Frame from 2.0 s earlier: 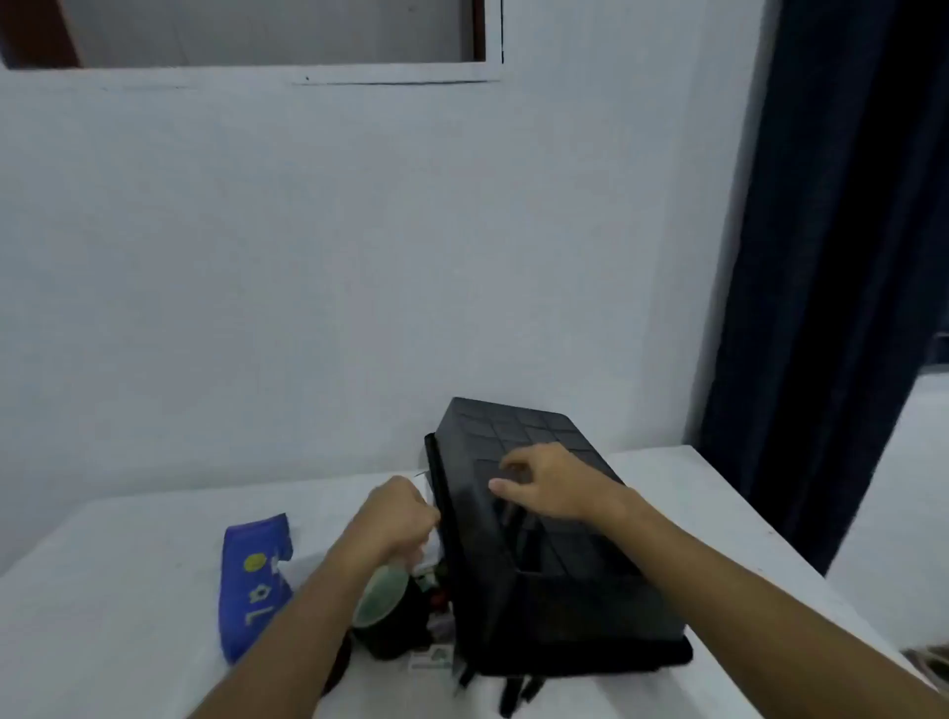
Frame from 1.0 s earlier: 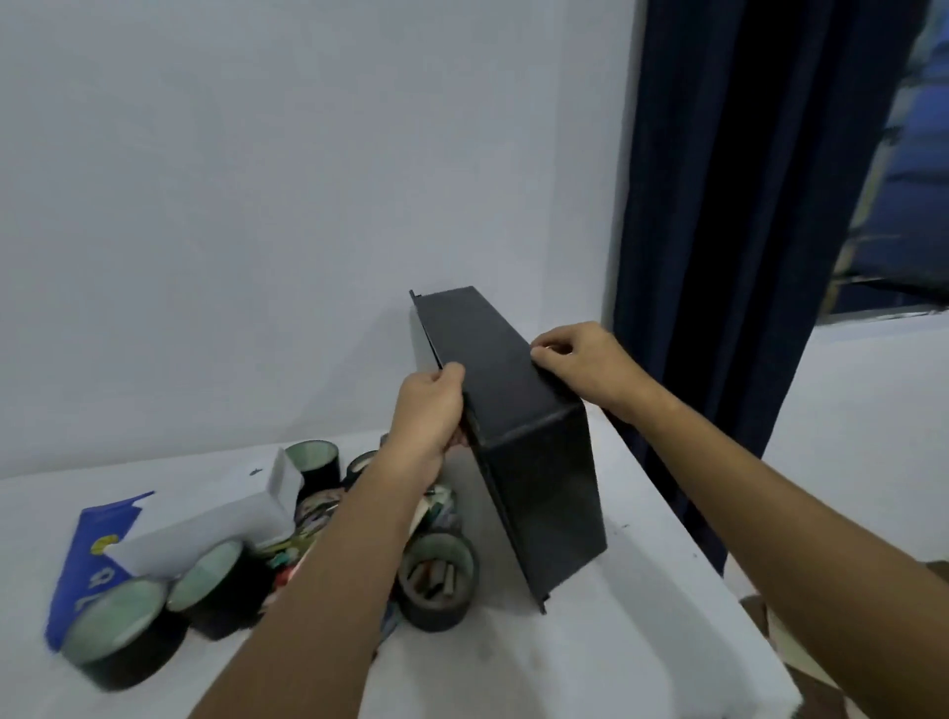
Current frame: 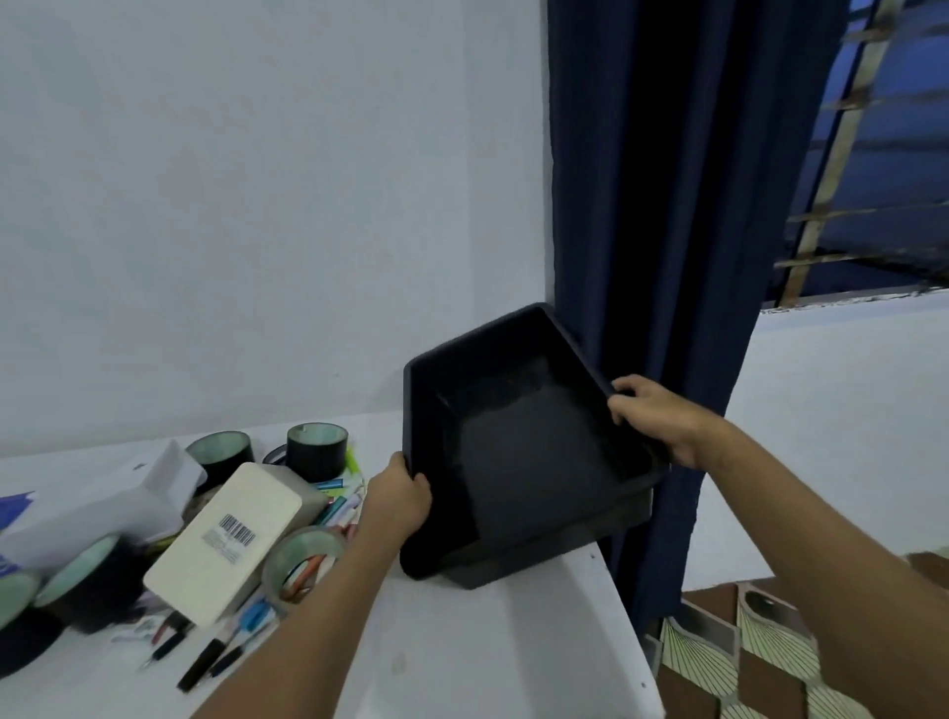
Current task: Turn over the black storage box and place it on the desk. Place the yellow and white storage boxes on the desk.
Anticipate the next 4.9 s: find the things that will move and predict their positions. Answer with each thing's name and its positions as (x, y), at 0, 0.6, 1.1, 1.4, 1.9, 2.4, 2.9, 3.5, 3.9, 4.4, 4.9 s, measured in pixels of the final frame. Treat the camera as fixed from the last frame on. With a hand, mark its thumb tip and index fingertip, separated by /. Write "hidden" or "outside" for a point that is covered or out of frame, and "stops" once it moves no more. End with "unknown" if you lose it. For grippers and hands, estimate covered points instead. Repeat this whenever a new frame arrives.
black storage box: (522, 445) (493, 462) (482, 462) (496, 454) stops
yellow desk organizer: (234, 541) (234, 541) (234, 541) (234, 541) (222, 543) (226, 493) (247, 344) (304, 338) (338, 354) (335, 363) (338, 383)
black tape roll: (317, 451) (317, 451) (317, 451) (317, 451) (317, 451) (317, 451) (317, 451) (317, 451) (317, 451) (315, 454) (293, 485)
left hand: (417, 477)/(412, 476) (387, 470)/(381, 462) (381, 446)/(370, 456) (213, 443)/(205, 431) (203, 498)/(200, 536) (190, 431)/(209, 457) (221, 352)/(241, 361) (279, 342)/(294, 332) (315, 409)/(319, 417) (315, 443)/(334, 430) (293, 468)/(314, 463)
right hand: (610, 415)/(599, 389) (579, 451)/(575, 445) (519, 443)/(516, 418) (320, 445)/(318, 429) (215, 477)/(273, 484) (238, 414)/(260, 450) (298, 302)/(287, 321) (308, 356)/(331, 319) (368, 359)/(357, 340) (360, 365)/(363, 362) (361, 387)/(367, 375)

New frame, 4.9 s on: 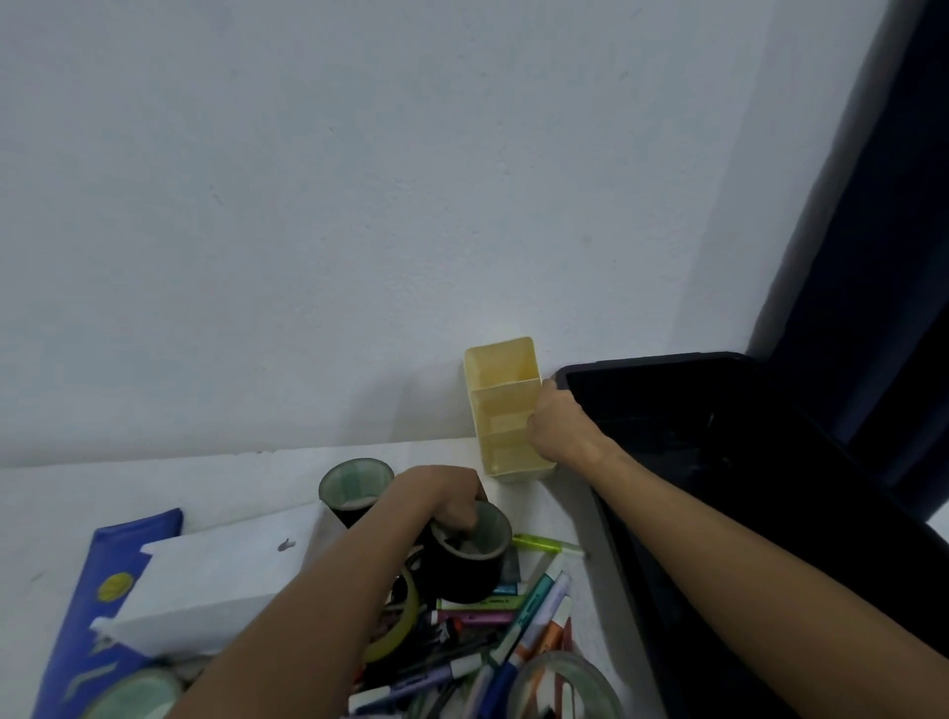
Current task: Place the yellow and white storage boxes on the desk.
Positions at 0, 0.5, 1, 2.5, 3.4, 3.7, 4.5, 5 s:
yellow desk organizer: (507, 408) (496, 426) (494, 423) stops
white desk organizer: (215, 581) (215, 581) (215, 581) (235, 405) (331, 322) (333, 318) (344, 389) (340, 391)
left hand: (464, 524)/(477, 511) (474, 518)/(482, 513) (481, 457)/(468, 482) (67, 348)/(110, 376) (245, 311)/(239, 280) (283, 361)/(279, 357) (321, 422)/(313, 371) (313, 416)/(316, 402)
right hand: (543, 417)/(542, 398) (533, 422)/(515, 421) (525, 406)/(518, 413) (258, 385)/(259, 396) (400, 342)/(406, 358) (355, 315)/(364, 264) (350, 391)/(321, 350) (344, 383)/(324, 344)

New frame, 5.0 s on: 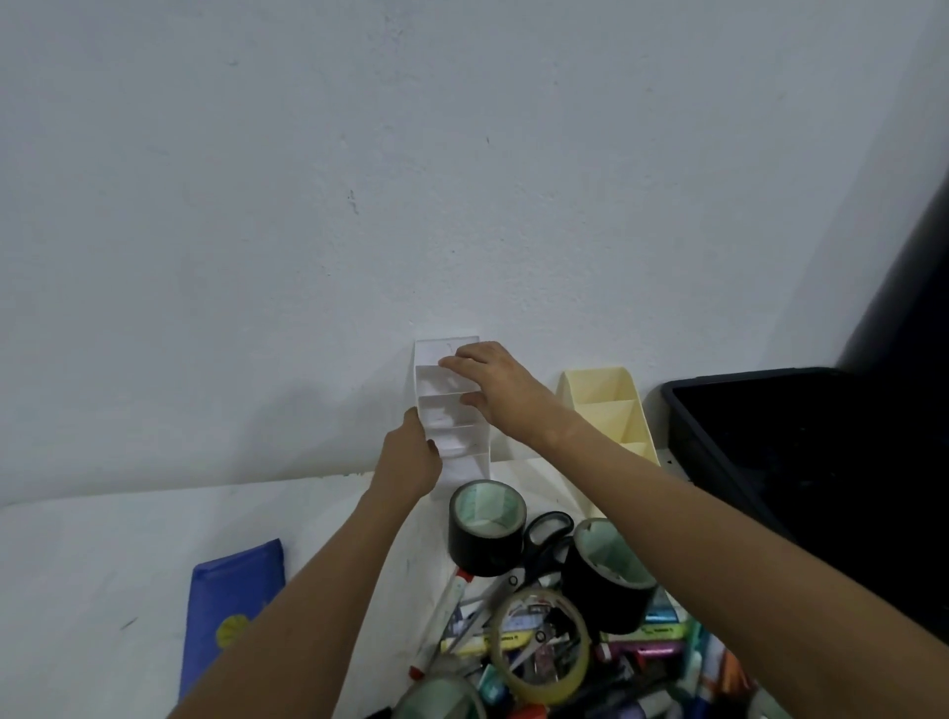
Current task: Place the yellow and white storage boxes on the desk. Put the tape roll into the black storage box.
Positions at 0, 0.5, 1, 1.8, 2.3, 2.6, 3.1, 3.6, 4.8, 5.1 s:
black tape roll: (486, 526) (486, 526) (496, 515) (801, 424) (773, 434) (763, 433) (796, 433) stops
black tape roll: (609, 575) (609, 575) (601, 559) (859, 439) (828, 431) (811, 431) (835, 429) stops
black tape roll: outside outside outside outside outside outside outside outside (735, 434) (836, 473)
black tape roll: (440, 701) (440, 701) (440, 701) (440, 701) (440, 701) (440, 701) (440, 701) (440, 701) (810, 436) (921, 484)
left hand: (428, 438)/(425, 422) (469, 489)/(457, 464) (499, 534)/(493, 533) (831, 447)/(811, 432) (791, 457)/(783, 452) (786, 464)/(772, 444) (825, 482)/(791, 409) (600, 583)/(560, 539) (770, 464)/(749, 442) (861, 503)/(840, 486)
right hand: (468, 402)/(446, 361) (519, 458)/(509, 422) (619, 581)/(619, 566) (930, 476)/(891, 445) (884, 462)/(868, 460) (842, 460)/(832, 437) (868, 465)/(867, 398) (708, 569)/(665, 555) (860, 481)/(837, 453) outside/(929, 504)

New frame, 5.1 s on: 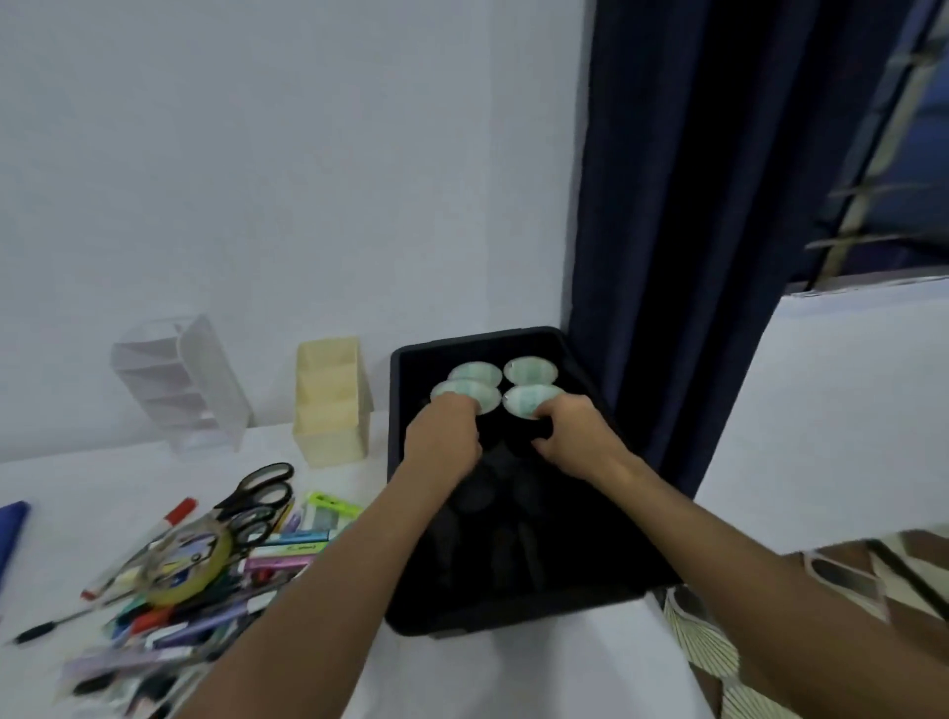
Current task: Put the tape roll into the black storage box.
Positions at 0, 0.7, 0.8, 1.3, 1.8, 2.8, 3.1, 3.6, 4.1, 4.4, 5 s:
black tape roll: (466, 408) (486, 427) stops
gray tape roll: (311, 629) (311, 629) (311, 629) (311, 629) (316, 636) (522, 434) (568, 471) (567, 466) (568, 467) (558, 469) (558, 469)
thin yellowish tape roll: (185, 562) (185, 562) (185, 562) (185, 562) (195, 553) (423, 420) (501, 517) (560, 549) (595, 548) (596, 547) (576, 549)
left hand: (467, 429)/(469, 419) (482, 458)/(490, 444) (485, 458)/(489, 441) (388, 439)/(392, 409) (174, 584)/(185, 560) (411, 448)/(411, 454) (473, 527)/(474, 532) (520, 563)/(527, 565) (569, 565)/(568, 532) (563, 567)/(559, 542) (394, 475)/(381, 438)
right hand: (538, 443)/(533, 427) (554, 459)/(551, 428) (551, 460)/(556, 411) (441, 457)/(448, 455) (315, 596)/(315, 565) (549, 414)/(555, 422) (588, 446)/(606, 443) (593, 443)/(584, 429) (589, 449)/(601, 426) (594, 449)/(600, 426) (592, 429)/(581, 407)

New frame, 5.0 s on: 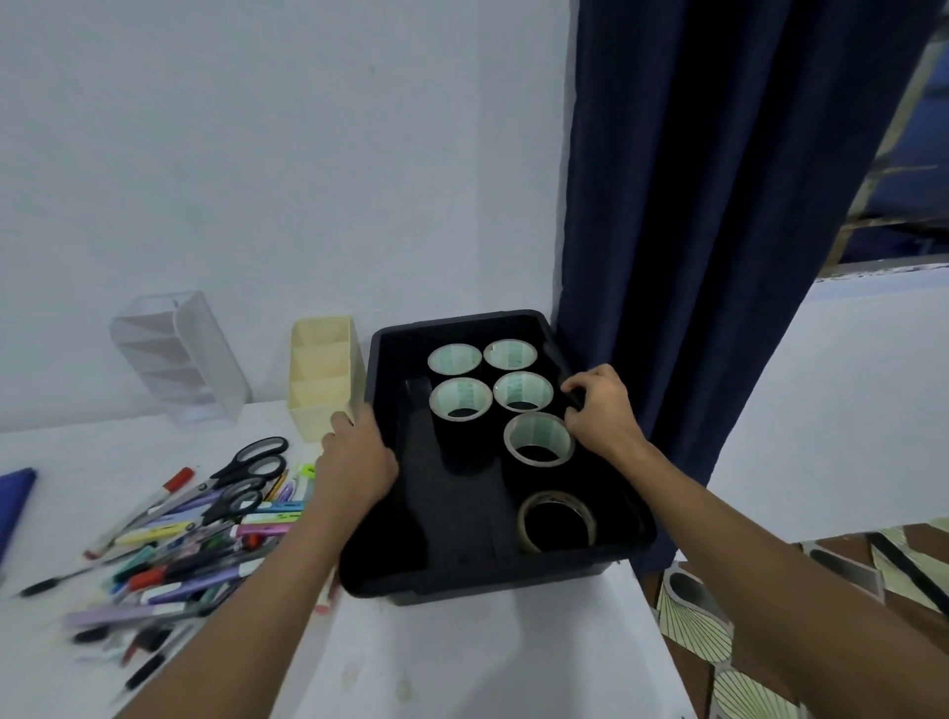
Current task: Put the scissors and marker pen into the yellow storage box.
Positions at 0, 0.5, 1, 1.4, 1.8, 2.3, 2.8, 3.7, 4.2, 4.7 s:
large black scissors: (237, 468) (237, 468) (237, 468) (243, 452) (228, 443) (192, 237) (269, 300) (272, 324) stops
small black scissors: (227, 504) (227, 504) (227, 504) (226, 482) (227, 474) (284, 268) (311, 316) (294, 338) stops
left hand: (378, 448)/(366, 413) (372, 428)/(364, 414) (178, 444)/(187, 425) (251, 461)/(244, 435) (246, 447)/(241, 440) (207, 218)/(197, 212) (277, 298)/(270, 293) (223, 393)/(233, 375) (133, 487)/(141, 474) (127, 530)/(129, 506)
right hand: (575, 407)/(565, 386) (498, 396)/(495, 386) (245, 469)/(258, 471) (221, 502)/(244, 495) (239, 469)/(255, 452) (301, 246)/(297, 235) (320, 308)/(318, 298) (257, 385)/(259, 377) (189, 494)/(193, 488) (131, 577)/(143, 563)

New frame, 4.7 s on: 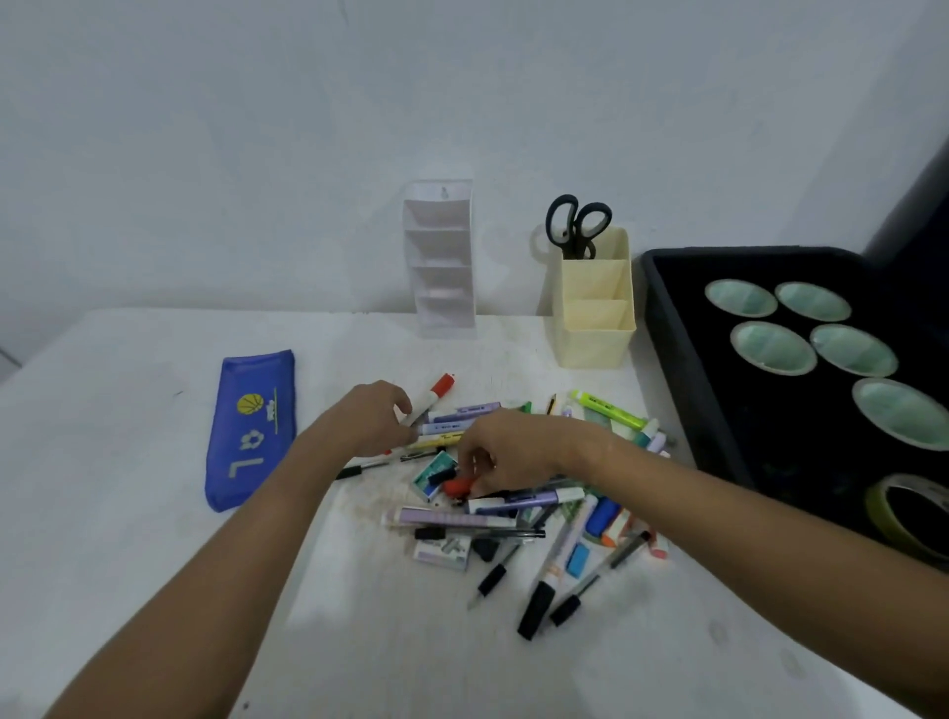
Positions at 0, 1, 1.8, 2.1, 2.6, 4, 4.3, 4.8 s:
white marker with red cap: (420, 408) (538, 234) (573, 276) (575, 284) stops
black marker with red cap: (482, 483) (619, 262) (588, 281) stops
white marker with black cap: (555, 571) (555, 571) (555, 571) (555, 571) (555, 571) (642, 441) (693, 384) (716, 319)
marker with blue cap: (608, 508) (608, 508) (608, 508) (608, 508) (608, 508) (608, 508) (634, 471) (610, 402)
left hand: (421, 432)/(408, 407) (552, 247)/(542, 223) (569, 276)/(574, 283) (555, 288)/(561, 275) (436, 480)/(450, 467) (558, 460)/(561, 455) (631, 497)/(619, 494) (621, 394)/(606, 396)
right hand: (466, 486)/(463, 471) (621, 258)/(609, 247) (602, 292)/(588, 283) (598, 313)/(602, 288) (543, 454)/(526, 454) (633, 448)/(616, 427) (692, 397)/(695, 374) (710, 321)/(722, 306)

